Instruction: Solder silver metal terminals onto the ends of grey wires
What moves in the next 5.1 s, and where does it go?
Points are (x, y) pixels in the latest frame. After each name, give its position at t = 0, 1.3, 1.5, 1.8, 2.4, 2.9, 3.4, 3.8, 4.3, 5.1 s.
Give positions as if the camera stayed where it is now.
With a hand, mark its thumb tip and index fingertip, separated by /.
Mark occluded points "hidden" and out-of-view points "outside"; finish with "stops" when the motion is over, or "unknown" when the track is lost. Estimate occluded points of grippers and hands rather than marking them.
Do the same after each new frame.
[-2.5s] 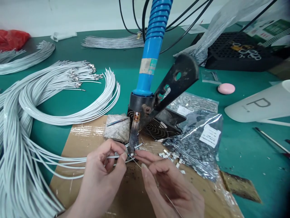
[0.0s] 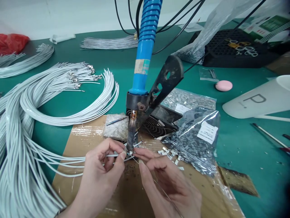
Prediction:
right hand: (141, 160)/(143, 176) (139, 161)/(141, 174) (140, 161)/(142, 173) (140, 160)/(141, 174) (138, 162)/(138, 173) (138, 163)/(138, 171) (138, 161)/(137, 171) stops

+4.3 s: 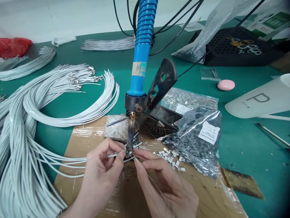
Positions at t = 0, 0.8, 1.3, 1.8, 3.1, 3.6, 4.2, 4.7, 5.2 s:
thin solder wire: (157, 187) (157, 186) (157, 187) (163, 189) (185, 198) (176, 216) (176, 217) outside outside
grey wire: (76, 159) (74, 159) (75, 160) (73, 165) (80, 181) stops
grey wire: hidden hidden hidden hidden (123, 201) (119, 191) (118, 196) (119, 195) (114, 201)
small silver terminal: hidden hidden hidden hidden (159, 163) (142, 188) (141, 198) (140, 197) (135, 188)
left hand: (126, 150)/(124, 158) (126, 151)/(124, 157) (126, 152)/(124, 158) (124, 155)/(124, 162) (130, 209)/(132, 202) (132, 186)/(134, 199) (133, 191)/(132, 206) (131, 190)/(134, 206) (133, 181)/(131, 192)
right hand: (137, 161)/(137, 170) (137, 163)/(137, 169) (137, 161)/(137, 170) (151, 159)/(151, 166) (161, 166)/(159, 166) (142, 193)/(136, 188) (141, 194)/(135, 197) (140, 197)/(135, 198) (141, 190)/(134, 193)

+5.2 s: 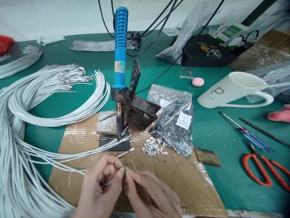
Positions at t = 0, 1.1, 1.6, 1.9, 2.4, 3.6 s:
thin solder wire: (145, 190) (154, 183) (155, 181) (154, 184) (152, 184) (157, 180)
grey wire: (108, 183) (105, 177) (107, 176) stops
small silver terminal: (126, 170) (127, 171) (129, 168) (126, 167) (125, 166) (130, 165)
right hand: (130, 172)/(124, 175) (127, 168)/(126, 172) (131, 167)/(126, 164) (126, 171)/(124, 168) (128, 170)/(125, 166) (131, 167)/(129, 164)

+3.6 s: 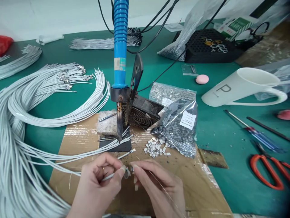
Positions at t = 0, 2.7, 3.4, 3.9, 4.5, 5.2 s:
thin solder wire: (159, 183) (144, 163) (144, 165) (145, 166) stops
grey wire: (107, 178) (103, 153) stops
small silver terminal: (131, 168) (121, 144) stops
left hand: (128, 170)/(121, 174) (121, 146)/(117, 148) (118, 144)/(116, 147) stops
right hand: (132, 169)/(130, 167) (133, 150)/(136, 161) (133, 149)/(136, 161) (133, 150)/(134, 161) stops

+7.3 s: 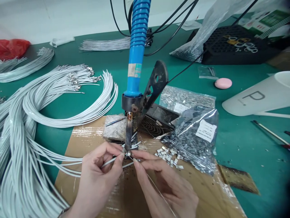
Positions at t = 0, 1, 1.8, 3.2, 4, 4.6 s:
thin solder wire: (154, 185) (170, 198) hidden (205, 208) (188, 207) (158, 210)
grey wire: (108, 163) (111, 173) hidden hidden hidden hidden
small silver terminal: (128, 154) (132, 161) hidden hidden hidden hidden
small silver terminal: hidden hidden hidden hidden (148, 179) (130, 190)
left hand: (125, 156)/(123, 161) (125, 162)/(125, 170) (83, 174)/(78, 158) (129, 182)/(126, 196) (128, 175)/(130, 177) (129, 183)/(121, 194)
right hand: (137, 160)/(136, 171) (204, 174)/(176, 175) (193, 171)/(168, 166) (164, 172)/(166, 174) (147, 176)/(149, 175) (131, 189)/(124, 181)

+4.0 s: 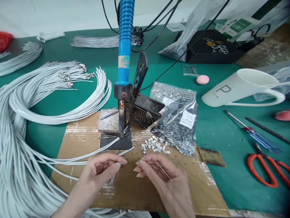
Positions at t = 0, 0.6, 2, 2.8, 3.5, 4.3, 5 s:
thin solder wire: (171, 179) (148, 186) (146, 183) (152, 183) (160, 184) (144, 191) (152, 184)
grey wire: (72, 177) (72, 176) (74, 174) (74, 173) (73, 172) (76, 171) (76, 169)
small silver terminal: (140, 162) (124, 174) (124, 169) (124, 168) (132, 167) (123, 169) (124, 165)
left hand: (122, 160)/(124, 164) (123, 166)/(116, 178) (127, 166)/(118, 175) (126, 169)/(118, 174) (127, 170)/(117, 177) (124, 162)/(119, 173) (126, 159)/(118, 169)
right hand: (139, 160)/(140, 159) (125, 173)/(119, 166) (124, 169)/(120, 170) (125, 168)/(121, 164) (132, 165)/(126, 162) (125, 170)/(117, 168) (126, 166)/(123, 167)

